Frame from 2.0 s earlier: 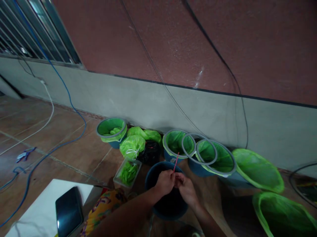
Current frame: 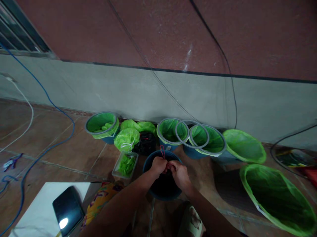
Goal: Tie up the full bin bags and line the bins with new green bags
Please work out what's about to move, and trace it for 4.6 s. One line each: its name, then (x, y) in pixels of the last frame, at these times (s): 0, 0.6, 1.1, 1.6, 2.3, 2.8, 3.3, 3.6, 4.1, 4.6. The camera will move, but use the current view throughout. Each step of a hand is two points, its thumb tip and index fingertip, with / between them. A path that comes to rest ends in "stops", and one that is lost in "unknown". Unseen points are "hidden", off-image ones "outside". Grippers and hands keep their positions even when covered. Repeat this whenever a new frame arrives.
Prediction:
black bin bag with red drawstring: (166, 180) (166, 182) (167, 182) (167, 181) (167, 179) (167, 178) (166, 181) (165, 177) (138, 123) (135, 121)
right hand: (172, 166)/(167, 169) (171, 170)/(169, 169) (170, 168)/(170, 167) (171, 167)/(170, 167) (176, 167)/(174, 165) (176, 167)/(174, 163) unknown

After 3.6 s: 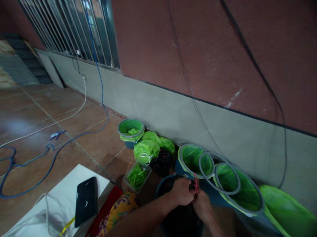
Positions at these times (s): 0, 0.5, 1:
black bin bag with red drawstring: (183, 211) (174, 142) (162, 135)
left hand: (194, 191)/(192, 191) (171, 143)/(167, 128) (157, 149)/(156, 140)
right hand: (188, 194)/(184, 192) (183, 130)/(181, 132) (164, 142)/(170, 135)

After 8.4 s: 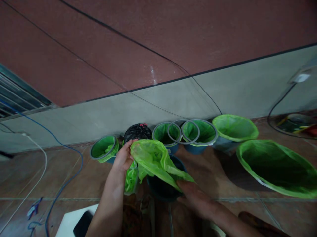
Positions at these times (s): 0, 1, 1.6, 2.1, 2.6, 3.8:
green bin bag: (156, 161) (163, 180) (161, 168) (161, 158) (167, 164) (166, 169)
left hand: (134, 141)/(137, 141) (154, 162)/(157, 153) (140, 151)/(141, 150) (163, 159)/(164, 156) (153, 156)/(156, 156) (148, 153)/(149, 148)
right hand: (180, 201)/(174, 187) (176, 168)/(174, 165) (190, 158)/(188, 152) (171, 157)/(169, 159) (184, 151)/(182, 155) (188, 146)/(188, 142)

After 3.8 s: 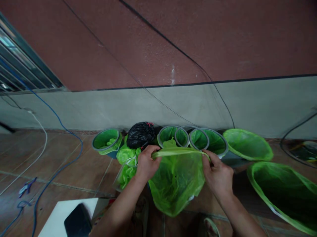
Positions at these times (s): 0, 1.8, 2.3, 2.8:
green bin bag: (176, 178) (184, 174) (176, 142) (177, 195)
left hand: (158, 156)/(161, 151) (149, 161)/(152, 155) (138, 161)/(142, 159) (159, 181)/(172, 165)
right hand: (205, 157)/(203, 152) (224, 158)/(223, 153) (214, 175)/(209, 173) (192, 176)/(185, 173)

